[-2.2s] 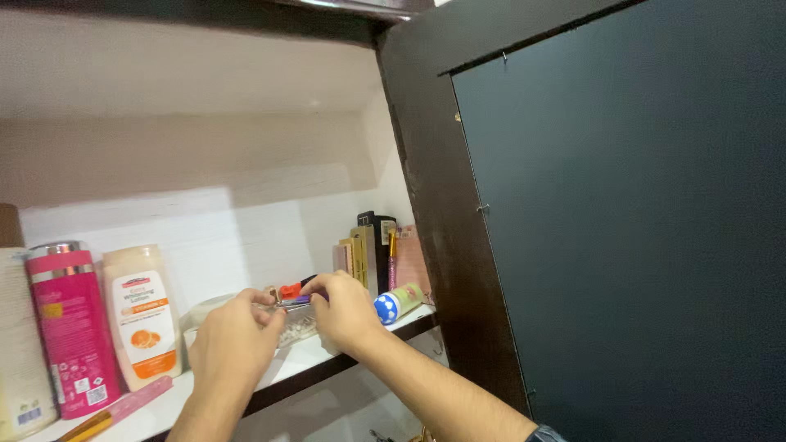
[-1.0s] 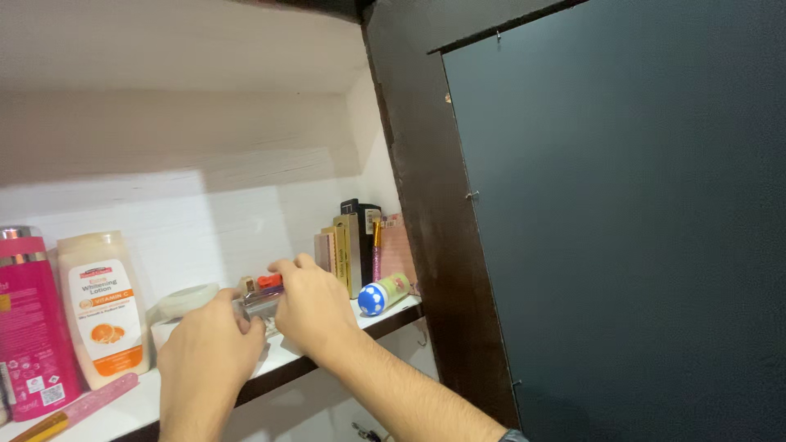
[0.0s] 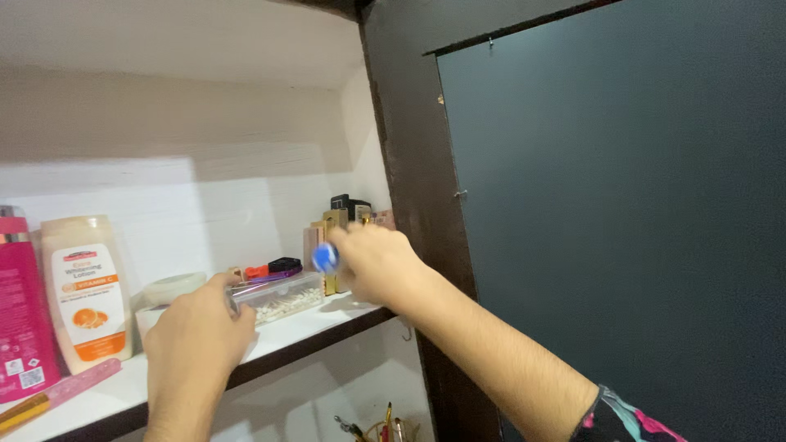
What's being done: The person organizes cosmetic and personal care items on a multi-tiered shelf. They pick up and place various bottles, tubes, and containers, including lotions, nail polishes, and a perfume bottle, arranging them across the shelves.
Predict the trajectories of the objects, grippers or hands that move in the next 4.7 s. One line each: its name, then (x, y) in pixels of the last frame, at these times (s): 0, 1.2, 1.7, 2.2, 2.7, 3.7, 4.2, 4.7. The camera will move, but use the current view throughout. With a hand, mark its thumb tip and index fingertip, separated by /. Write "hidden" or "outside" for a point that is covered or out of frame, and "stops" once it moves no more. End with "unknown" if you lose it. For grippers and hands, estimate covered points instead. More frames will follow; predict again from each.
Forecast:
green container with blue dotted cap: (334, 257) (304, 244) stops
large pink-handled makeup brush: (47, 398) (47, 398) (47, 398) (47, 398) (47, 398) (47, 398) (1, 430) outside
left hand: (243, 309)/(232, 279) (251, 303)/(234, 283) (243, 296)/(221, 282) (233, 289)/(225, 293) (233, 286)/(225, 292) (227, 283)/(221, 282) (24, 431)/outside outside
right hand: (347, 272)/(338, 250) (296, 255)/(325, 236) (293, 265)/(323, 231) (292, 266)/(322, 227) (300, 254)/(323, 211) (300, 250)/(313, 215) (296, 251)/(299, 221) (258, 366)/(252, 325)

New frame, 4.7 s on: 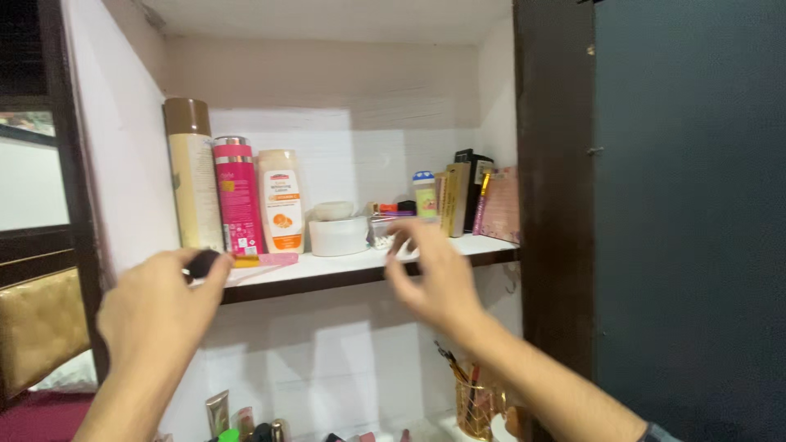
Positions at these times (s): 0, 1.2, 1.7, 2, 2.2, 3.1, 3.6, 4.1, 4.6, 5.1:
large pink-handled makeup brush: (243, 262) (444, 336) (460, 351) (466, 348) (465, 358) (471, 375) (474, 384) stops
left hand: (226, 262)/(204, 265) (345, 287)/(316, 262) (309, 303)/(307, 289) (309, 306)/(307, 288) (308, 304)/(306, 287) (315, 301)/(304, 279) (307, 307)/(298, 277) (304, 309)/(297, 276) (302, 309)/(297, 276) (307, 379)/(299, 321)
right hand: (392, 260)/(392, 230) (443, 347)/(449, 333) (451, 348)/(462, 373) (473, 366)/(476, 357) (472, 378)/(475, 369) (445, 369)/(443, 354) outside outside outside outside

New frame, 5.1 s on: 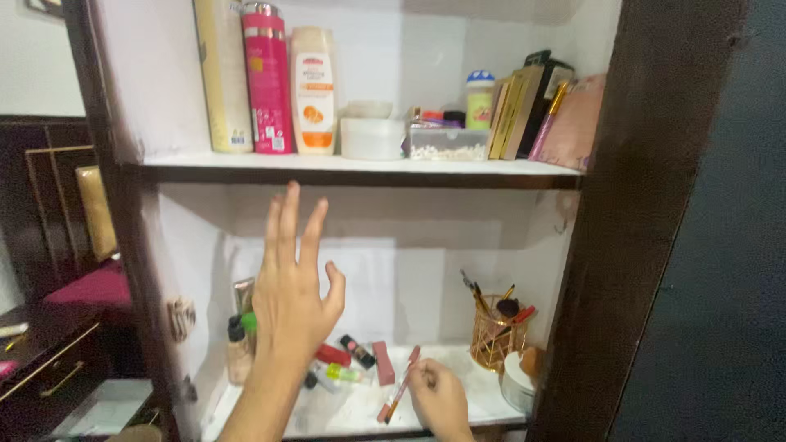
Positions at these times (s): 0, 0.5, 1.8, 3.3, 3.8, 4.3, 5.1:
red nail polish with black cap: (304, 359) (304, 359) (289, 364) (277, 342) stops
red rectangular lipstick: (333, 355) (333, 355) hidden hidden hidden (309, 347) (303, 348)
left hand: (324, 266)/(319, 205) (279, 405)/(271, 385) (287, 378)/(281, 378) (286, 382)/(284, 372) (285, 381)/(284, 368) (283, 382)/(282, 369) (278, 375)/(275, 374)
right hand: (413, 368)/(412, 375) (418, 370)/(416, 371) (311, 377)/(316, 364) (286, 339)/(290, 318) (293, 353)/(299, 344) (314, 350)/(323, 336) (312, 351)/(324, 342)

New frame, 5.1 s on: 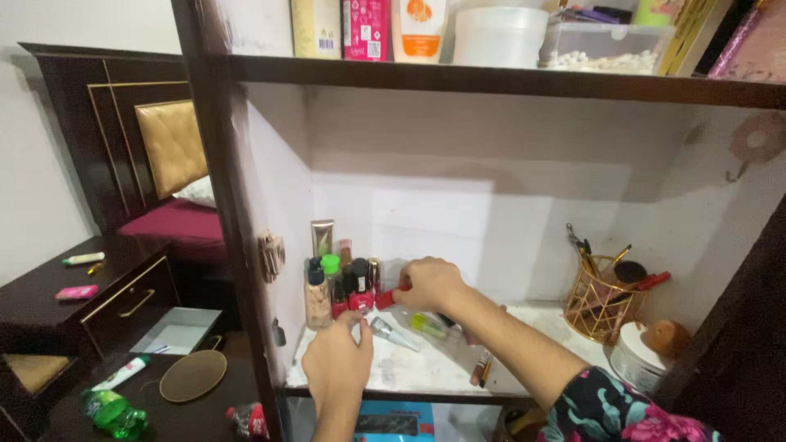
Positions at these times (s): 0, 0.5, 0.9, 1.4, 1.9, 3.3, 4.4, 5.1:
red rectangular lipstick: (391, 296) (380, 283) stops
yellow-green lip balm tube: (429, 325) (429, 325) hidden hidden hidden (400, 291) (392, 283) (389, 278)
right hand: (397, 300)/(409, 291) (377, 285)/(398, 256) (386, 312)/(403, 289) (394, 306)/(399, 301) (391, 304)/(397, 298) (407, 291)/(410, 273) (400, 296)/(399, 290) (402, 291)/(407, 289)

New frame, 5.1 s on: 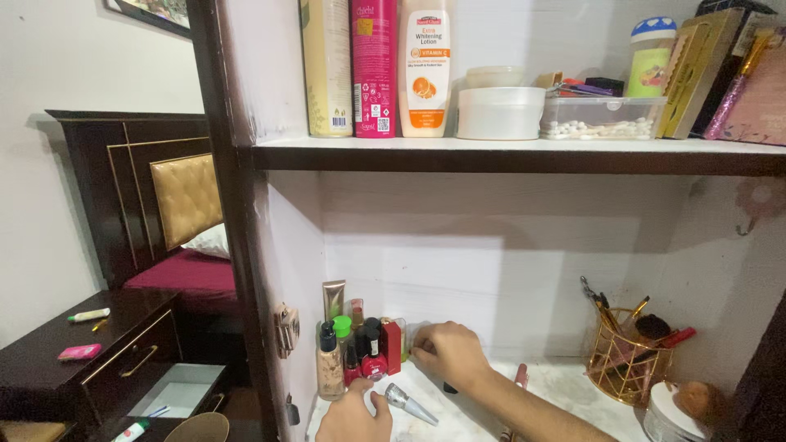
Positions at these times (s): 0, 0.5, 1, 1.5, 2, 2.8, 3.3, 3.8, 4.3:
black lipstick with pink label: (450, 387) (421, 355) (453, 374) (451, 371) (440, 366) (423, 377) (413, 372) (418, 352) (410, 343)
right hand: (417, 353)/(422, 350) (411, 363)/(406, 357) (452, 367)/(453, 353) (444, 366)/(446, 357) (437, 368)/(439, 347) (439, 382)/(436, 368) (432, 388)/(427, 363) (419, 372)/(424, 348) (410, 368)/(420, 348)

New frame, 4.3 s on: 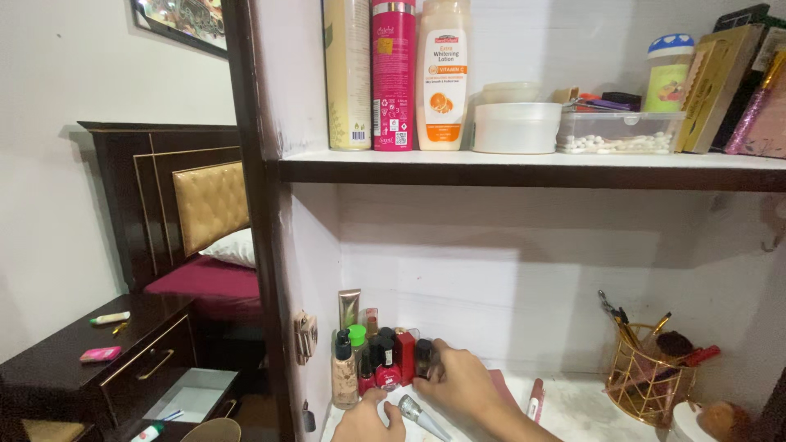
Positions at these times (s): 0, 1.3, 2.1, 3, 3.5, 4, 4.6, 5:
silver tapered eyeliner bottle: (421, 416) (414, 417) (396, 377) (403, 382) stops
mauve rectangular lipstick: (500, 386) (500, 386) (500, 386) (500, 386) (500, 386) (493, 406) (456, 366) (455, 362)
right hand: (422, 385)/(433, 365) (430, 439)/(448, 418) (403, 389)/(402, 357) (411, 404)/(414, 388) (428, 400)/(426, 381) (499, 434)/(500, 409) (456, 368)/(457, 329) (450, 366)/(450, 332)

